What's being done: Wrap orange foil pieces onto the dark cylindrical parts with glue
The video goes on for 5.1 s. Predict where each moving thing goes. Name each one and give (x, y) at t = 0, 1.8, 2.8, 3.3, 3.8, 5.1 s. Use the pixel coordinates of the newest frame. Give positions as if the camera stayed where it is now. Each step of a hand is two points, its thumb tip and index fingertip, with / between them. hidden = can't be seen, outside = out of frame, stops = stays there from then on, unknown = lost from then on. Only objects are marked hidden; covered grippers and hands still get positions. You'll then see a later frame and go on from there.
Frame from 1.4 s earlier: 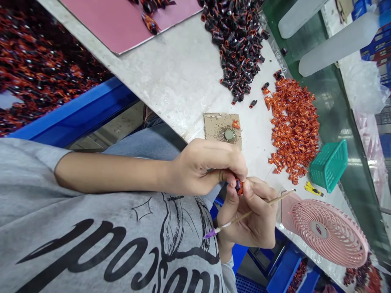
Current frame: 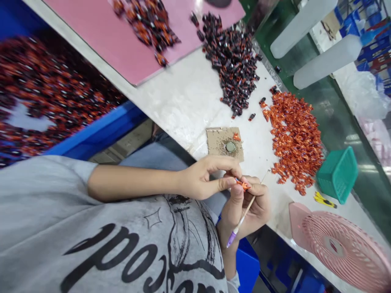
wooden glue stick with purple end: (247, 210) hidden hidden (271, 168) (263, 168) (267, 174)
dark cylindrical part: hidden (219, 102) (239, 137) (229, 131) (229, 140) (227, 146)
left hand: (244, 186)/(236, 187) (230, 93)/(219, 99) (240, 136)/(245, 135) (231, 131)/(229, 125) (233, 139)/(231, 133) (230, 148)/(228, 141)

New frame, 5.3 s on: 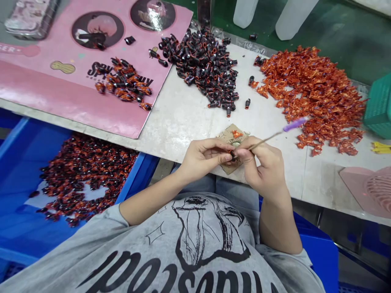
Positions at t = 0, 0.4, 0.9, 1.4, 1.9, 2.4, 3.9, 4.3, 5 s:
wooden glue stick with purple end: (270, 137) (274, 139) (268, 140) (268, 140) (266, 138) (306, 145) (262, 200) (304, 219) (276, 210)
dark cylindrical part: (233, 155) (232, 153) (233, 156) (233, 156) (234, 157) (233, 155) hidden (258, 192) (255, 183)
orange foil piece: hidden hidden hidden hidden hidden hidden hidden (281, 192) (261, 181)
right hand: (238, 148)/(236, 163) (266, 134)/(253, 145) (257, 136)/(245, 147) (255, 135)/(244, 145) (255, 133)/(243, 147) (298, 133)/(279, 140) (247, 188)/(241, 187) (280, 200)/(274, 188) (257, 187)/(258, 183)

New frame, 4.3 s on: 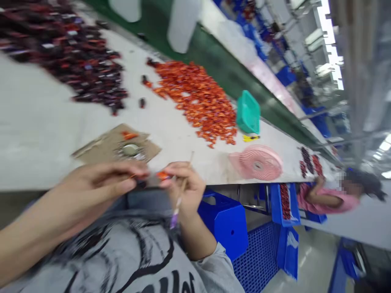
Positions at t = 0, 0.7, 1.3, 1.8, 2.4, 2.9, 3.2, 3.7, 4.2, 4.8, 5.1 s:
wooden glue stick with purple end: (183, 191) (154, 192) (137, 207) (131, 207) (126, 204) (163, 164) (176, 164) (181, 159) (170, 149) (165, 144) (159, 147)
dark cylindrical part: (141, 181) (129, 173) (122, 191) (113, 183) (112, 183) outside hidden hidden hidden hidden hidden
orange foil piece: (163, 175) (141, 170) (125, 190) (113, 179) (116, 183) outside hidden hidden hidden hidden hidden
dark cylindrical part: hidden hidden hidden hidden hidden hidden hidden hidden outside (67, 142) (70, 144)
left hand: (150, 182)/(143, 173) (130, 179)/(133, 163) (123, 186)/(117, 191) (107, 186)/(112, 172) (121, 182)/(113, 177) outside outside outside/(28, 46) outside (78, 141)/(82, 131) (73, 143)/(81, 128)
right hand: (158, 182)/(160, 173) (139, 177)/(137, 172) (114, 196)/(120, 192) (111, 190)/(113, 175) (102, 189)/(106, 186) (148, 153)/(150, 140) (170, 152)/(158, 141) (197, 157)/(168, 147) (146, 141)/(140, 145) (143, 137)/(131, 145) (137, 140)/(127, 146)

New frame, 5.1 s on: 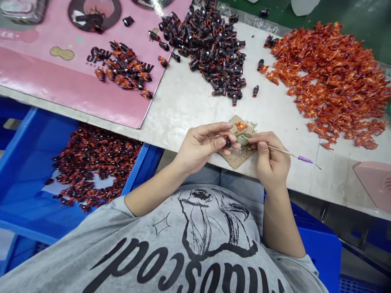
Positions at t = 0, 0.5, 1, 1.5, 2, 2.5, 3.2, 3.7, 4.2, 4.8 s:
wooden glue stick with purple end: (281, 151) (291, 158) (285, 164) (300, 162) (290, 138) (279, 138) (278, 139) outside (313, 125) (336, 206)
dark cylindrical part: (228, 142) (231, 143) (233, 141) (235, 151) (236, 148) (236, 150) (236, 152) (239, 153) (238, 156) (283, 179)
left hand: (233, 141)/(233, 128) (237, 140)/(234, 132) (238, 141)/(232, 133) (239, 152)/(234, 142) (240, 149)/(237, 140) (241, 152)/(237, 142) (243, 155)/(238, 144) (243, 156)/(243, 144) (244, 162)/(240, 154) (290, 178)/(280, 165)
right hand: (260, 139)/(246, 144) (277, 147)/(260, 144) (270, 154)/(251, 149) (260, 151)/(242, 159) (284, 126)/(266, 141) (272, 129)/(255, 141) (270, 130)/(255, 142) outside/(353, 148) (309, 110)/(302, 107) (296, 175)/(301, 184)

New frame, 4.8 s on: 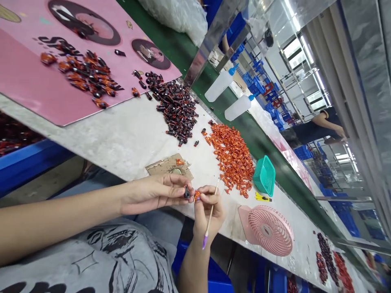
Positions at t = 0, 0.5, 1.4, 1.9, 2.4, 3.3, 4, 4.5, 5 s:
wooden glue stick with purple end: (211, 215) (199, 217) (194, 233) (189, 229) (183, 216) (185, 214) (181, 216) (185, 214) (189, 217)
dark cylindrical part: (188, 193) (186, 187) (185, 198) (184, 198) (177, 188) (178, 193) (174, 199) (176, 199) (179, 191)
orange foil piece: (197, 195) (193, 188) (187, 199) (186, 200) (180, 187) (180, 191) (177, 198) (179, 198) (179, 186)
left hand: (189, 190)/(189, 186) (188, 190)/(187, 182) (187, 200)/(185, 193) (184, 198)/(185, 201) (180, 188)/(179, 182) (178, 192)/(176, 188) (176, 190)/(172, 197) (174, 194)/(168, 199) (176, 190)/(169, 193)
right hand: (198, 196)/(199, 202) (193, 198)/(192, 194) (182, 206)/(185, 194) (183, 204)/(182, 199) (174, 192)/(178, 184) (176, 193)/(176, 189) (168, 195)/(173, 195) (175, 194)/(174, 193) (195, 201)/(188, 181)

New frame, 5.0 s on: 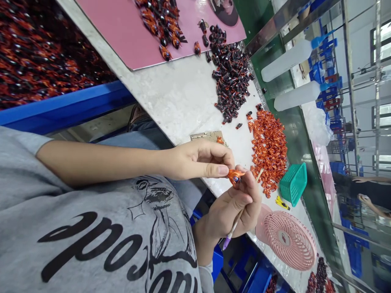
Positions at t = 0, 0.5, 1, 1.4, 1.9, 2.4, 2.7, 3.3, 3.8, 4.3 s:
wooden glue stick with purple end: (241, 212) (235, 205) (230, 204) (229, 198) (228, 196) (233, 210) (234, 213) (237, 194) (237, 192) (234, 196)
dark cylindrical part: (235, 179) (231, 183) (225, 185) (228, 180) (226, 181) (229, 180) (231, 183) (203, 107) hidden hidden
orange foil piece: (236, 174) (235, 183) (230, 188) (232, 183) (229, 182) (234, 181) (233, 182) (207, 108) hidden hidden
left hand: (238, 179)/(223, 177) (229, 184)/(224, 183) (222, 183)/(224, 191) (225, 179)/(228, 185) (223, 177)/(218, 184) (217, 176)/(228, 182) (225, 182)/(239, 189) (206, 111)/(203, 110) outside/(139, 6) (218, 80)/(221, 80)
right hand: (246, 195)/(249, 173) (237, 192)/(226, 181) (228, 194)/(217, 186) (225, 181)/(219, 175) (221, 181)/(218, 173) (238, 184)/(218, 184) (244, 185)/(217, 180) (253, 181)/(226, 180) (253, 181)/(228, 176) (248, 182)/(225, 177)

